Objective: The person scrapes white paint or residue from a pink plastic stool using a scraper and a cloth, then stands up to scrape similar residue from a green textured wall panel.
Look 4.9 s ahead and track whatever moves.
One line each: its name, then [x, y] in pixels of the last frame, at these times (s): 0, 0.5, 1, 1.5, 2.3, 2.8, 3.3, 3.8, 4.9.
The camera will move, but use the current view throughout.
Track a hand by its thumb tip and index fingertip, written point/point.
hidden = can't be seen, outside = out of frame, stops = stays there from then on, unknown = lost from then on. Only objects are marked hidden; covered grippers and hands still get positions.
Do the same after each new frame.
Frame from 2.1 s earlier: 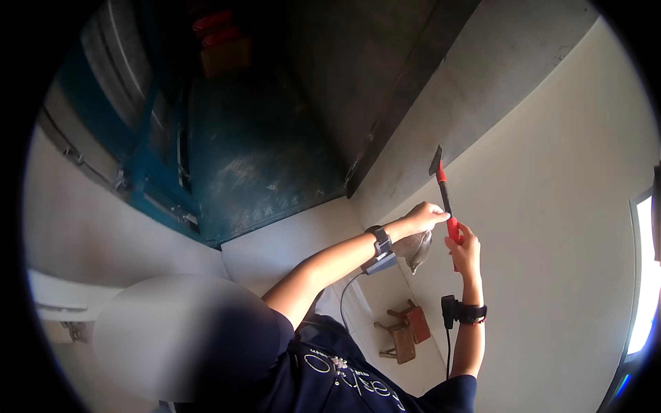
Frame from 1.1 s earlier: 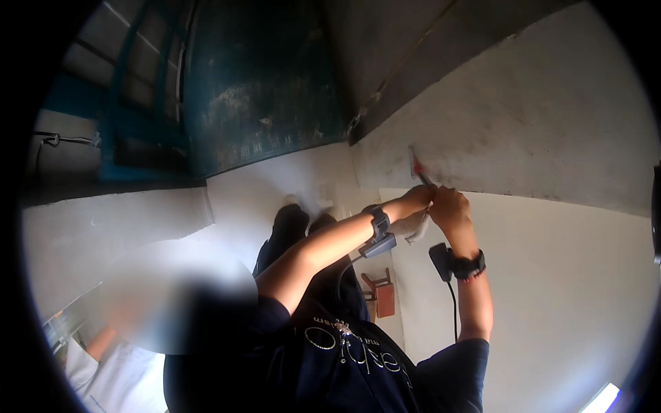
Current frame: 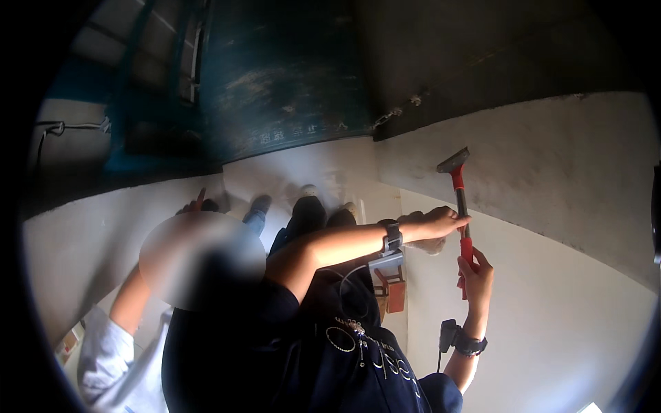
red-handled metal scraper: [463, 215] [388, 182] [349, 147] [317, 123] [313, 122] [311, 124] [310, 125] [310, 123] [306, 118]
gray cloth: [427, 241] [360, 194] [281, 153] [272, 132] [316, 136] [316, 139] [316, 142] [314, 137] [311, 133]
left hand: [469, 220]/[456, 233] [384, 164]/[379, 181] [274, 135]/[278, 140] [270, 126]/[270, 123] [315, 120]/[319, 126] [316, 122]/[318, 130] [316, 124]/[318, 131] [314, 122]/[318, 132] [311, 116]/[314, 125]
right hand: [461, 259]/[467, 249] [401, 209]/[397, 206] [360, 165]/[362, 167] [325, 126]/[325, 123] [323, 127]/[322, 121] [319, 130]/[318, 124] [317, 129]/[315, 123] [317, 129]/[316, 123] [313, 123]/[312, 117]

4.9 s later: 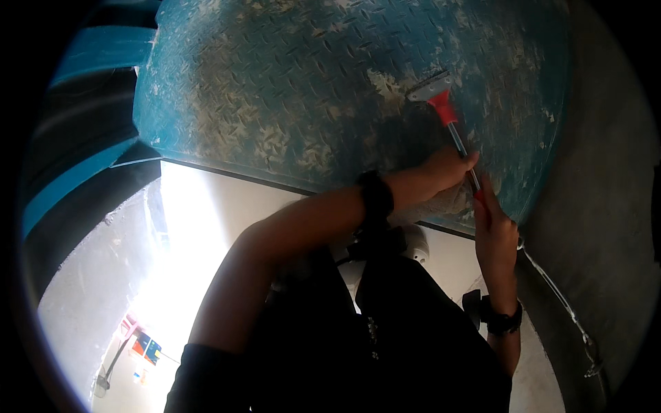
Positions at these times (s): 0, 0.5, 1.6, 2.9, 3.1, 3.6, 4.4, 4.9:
red-handled metal scraper: [463, 153] [470, 150] [467, 155] [459, 144] [458, 142] [460, 153] [460, 155] [449, 138]
gray cloth: [446, 198] [451, 198] [442, 203] [431, 195] [430, 193] [438, 200] [435, 203] [425, 191]
left hand: [476, 153]/[465, 177] [483, 153]/[475, 174] [477, 157]/[468, 176] [474, 149]/[462, 166] [470, 143]/[464, 164] [469, 144]/[465, 162] [473, 141]/[467, 164] [462, 144]/[450, 166]
right hand: [482, 205]/[488, 180] [488, 199]/[493, 173] [481, 205]/[487, 183] [473, 197]/[480, 175] [469, 198]/[475, 178] [474, 198]/[479, 177] [472, 195]/[479, 172] [464, 196]/[469, 174]

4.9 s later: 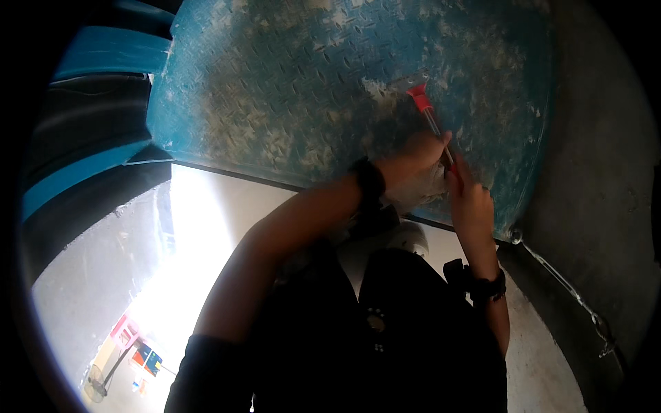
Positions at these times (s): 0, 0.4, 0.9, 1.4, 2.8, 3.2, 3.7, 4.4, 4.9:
red-handled metal scraper: [438, 135] [441, 143] [437, 153] [445, 152] [434, 177] [440, 173] [436, 145] [276, 122] [216, 123]
gray cloth: [420, 188] [420, 190] [421, 202] [428, 202] [421, 227] [425, 219] [245, 181] [277, 186] [217, 171]
left hand: [450, 141]/[442, 163] [449, 146]/[446, 165] [450, 147]/[447, 167] [454, 148]/[457, 173] [448, 178]/[442, 194] [454, 171]/[446, 199] [212, 118]/[221, 150] [217, 126]/[236, 129] [212, 198]/[224, 140]
right hand: [454, 185]/[458, 164] [459, 187]/[463, 166] [455, 195]/[459, 174] [465, 198]/[471, 176] [457, 215]/[460, 195] [469, 213]/[470, 192] [453, 190]/[466, 166] [308, 194]/[309, 190] [239, 171]/[246, 174]

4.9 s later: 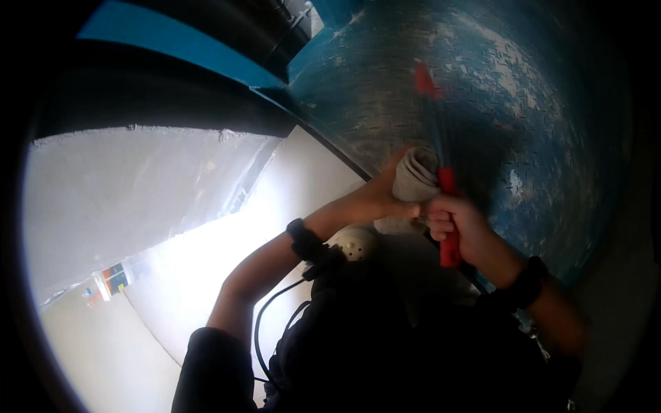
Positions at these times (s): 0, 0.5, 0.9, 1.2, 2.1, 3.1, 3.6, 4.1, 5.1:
red-handled metal scraper: [439, 142] [409, 105] [367, 106] [370, 129] [342, 175] [351, 170] [345, 173] [358, 177] [373, 169]
gray cloth: [412, 184] [345, 190] [316, 168] [320, 161] [303, 162] [319, 152] [313, 155] [329, 167] [340, 168]
left hand: [419, 212]/[419, 157] [349, 157]/[371, 168] [312, 142]/[331, 146] [352, 120]/[352, 149] [347, 183]/[334, 186] [365, 178]/[354, 173] [358, 173]/[338, 172] [373, 174]/[358, 165] [380, 161]/[371, 158]
right hand: [434, 198]/[445, 207] [395, 127]/[398, 115] [343, 148]/[336, 126] [348, 174]/[347, 159] [296, 212]/[300, 209] [307, 219]/[307, 208] [300, 227]/[299, 214] [320, 226]/[317, 218] [344, 223]/[341, 214]

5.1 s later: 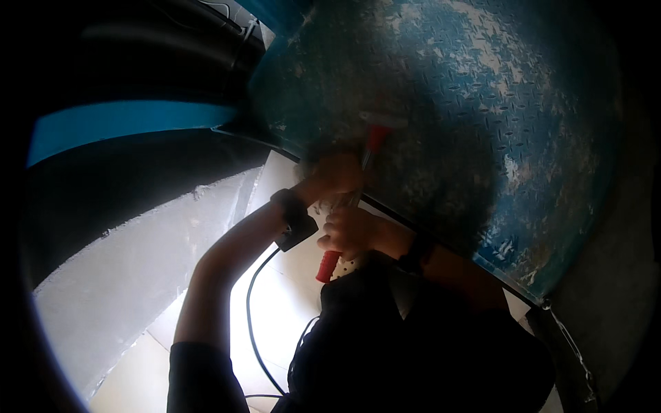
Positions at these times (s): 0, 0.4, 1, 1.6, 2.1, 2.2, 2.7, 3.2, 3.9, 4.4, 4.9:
red-handled metal scraper: [358, 182] [369, 172] [415, 156] [427, 157] [427, 148] [426, 142] [441, 173] [435, 163] [435, 166] [396, 144] [435, 166]
gray cloth: [325, 186] [337, 184] [375, 181] [413, 192] [414, 190] [416, 187] [431, 216] [427, 210] [424, 209] [390, 195] [430, 212]
left hand: [364, 171]/[355, 168] [395, 136]/[369, 125] [412, 149]/[400, 151] [425, 153]/[422, 148] [420, 144]/[422, 142] [420, 140]/[420, 139] [438, 173]/[436, 171] [436, 165]/[433, 162] [426, 163]/[424, 159] [392, 144]/[386, 137] [436, 164]/[424, 161]
right hand: [341, 242]/[335, 235] [348, 222]/[350, 220] [458, 204]/[444, 183] [463, 208]/[461, 176] [465, 191]/[461, 166] [467, 188]/[463, 164] [483, 225]/[481, 193] [477, 220]/[473, 187] [470, 214]/[466, 187] [432, 188]/[430, 164] [477, 216]/[471, 188]

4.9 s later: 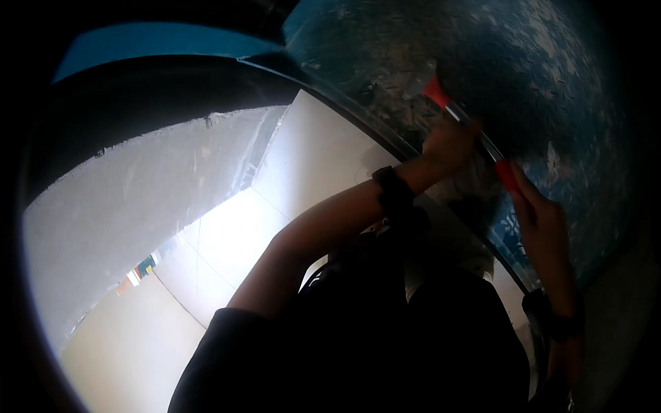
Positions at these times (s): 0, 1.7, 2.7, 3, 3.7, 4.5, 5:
red-handled metal scraper: [476, 132] [459, 128] [463, 110] [469, 119] [481, 156] [493, 196] [505, 194]
gray cloth: [462, 183] [443, 173] [448, 158] [451, 163] [455, 199] [462, 231] [472, 221]
left hand: [477, 131]/[463, 127] [456, 129]/[453, 129] [463, 113]/[455, 113] [463, 116]/[451, 119] [474, 159]/[461, 146] [491, 185]/[483, 179] [500, 189]/[488, 190]
right hand: [514, 195]/[513, 162] [493, 194]/[494, 161] [494, 179]/[495, 148] [499, 188]/[502, 157] [510, 218]/[514, 188] [513, 250]/[522, 222] [526, 258]/[536, 232]

